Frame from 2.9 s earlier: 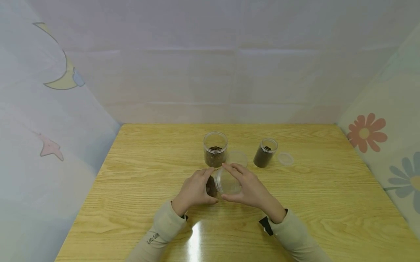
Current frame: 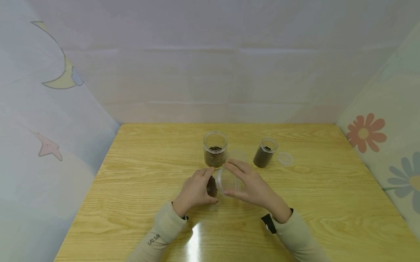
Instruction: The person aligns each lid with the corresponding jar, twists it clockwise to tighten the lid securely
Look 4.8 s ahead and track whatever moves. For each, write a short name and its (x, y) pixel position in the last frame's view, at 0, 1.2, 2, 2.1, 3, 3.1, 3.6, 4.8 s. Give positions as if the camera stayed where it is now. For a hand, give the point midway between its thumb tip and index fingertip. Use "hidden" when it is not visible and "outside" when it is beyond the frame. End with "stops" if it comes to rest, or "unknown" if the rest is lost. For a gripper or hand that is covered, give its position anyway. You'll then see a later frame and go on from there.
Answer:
right hand: (229, 180) (228, 188) (227, 184) (227, 184) (227, 181) (227, 181) (230, 192) (228, 188)

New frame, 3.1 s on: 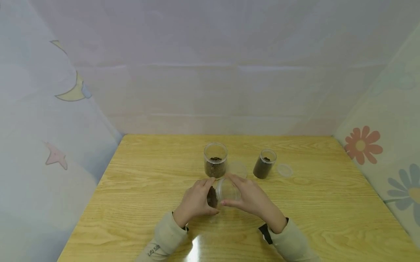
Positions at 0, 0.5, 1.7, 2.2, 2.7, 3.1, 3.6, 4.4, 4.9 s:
right hand: (227, 189) (230, 200) (228, 197) (227, 196) (227, 194) (227, 191) (227, 189) (228, 197) (227, 196)

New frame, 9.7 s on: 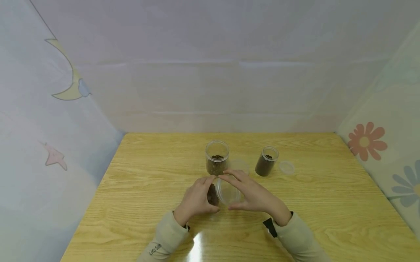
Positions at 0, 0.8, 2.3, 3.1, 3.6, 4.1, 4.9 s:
right hand: (228, 193) (227, 188) (229, 191) (228, 188) (228, 186) stops

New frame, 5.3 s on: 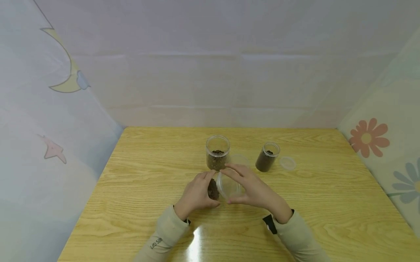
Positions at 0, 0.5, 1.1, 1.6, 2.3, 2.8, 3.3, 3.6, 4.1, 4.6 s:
right hand: (228, 188) (228, 189) (227, 188) (227, 185) stops

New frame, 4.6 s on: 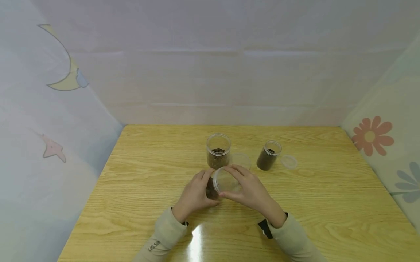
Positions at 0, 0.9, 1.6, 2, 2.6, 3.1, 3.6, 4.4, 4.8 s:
wide clear plastic jar with dark contents: (215, 187) (214, 188) (207, 181) (199, 172) (188, 162) (183, 156) (180, 153) (177, 155) (176, 156)
wide clear plastic screw lid: (226, 181) (223, 182) (212, 173) (200, 164) (187, 154) (181, 148) (178, 144) (174, 145) (174, 145)
left hand: (221, 188) (219, 188) (213, 180) (205, 171) (193, 160) (187, 154) (183, 152) (179, 152) (179, 154)
right hand: (226, 182) (244, 184) (245, 185) (245, 185) (247, 185) stops

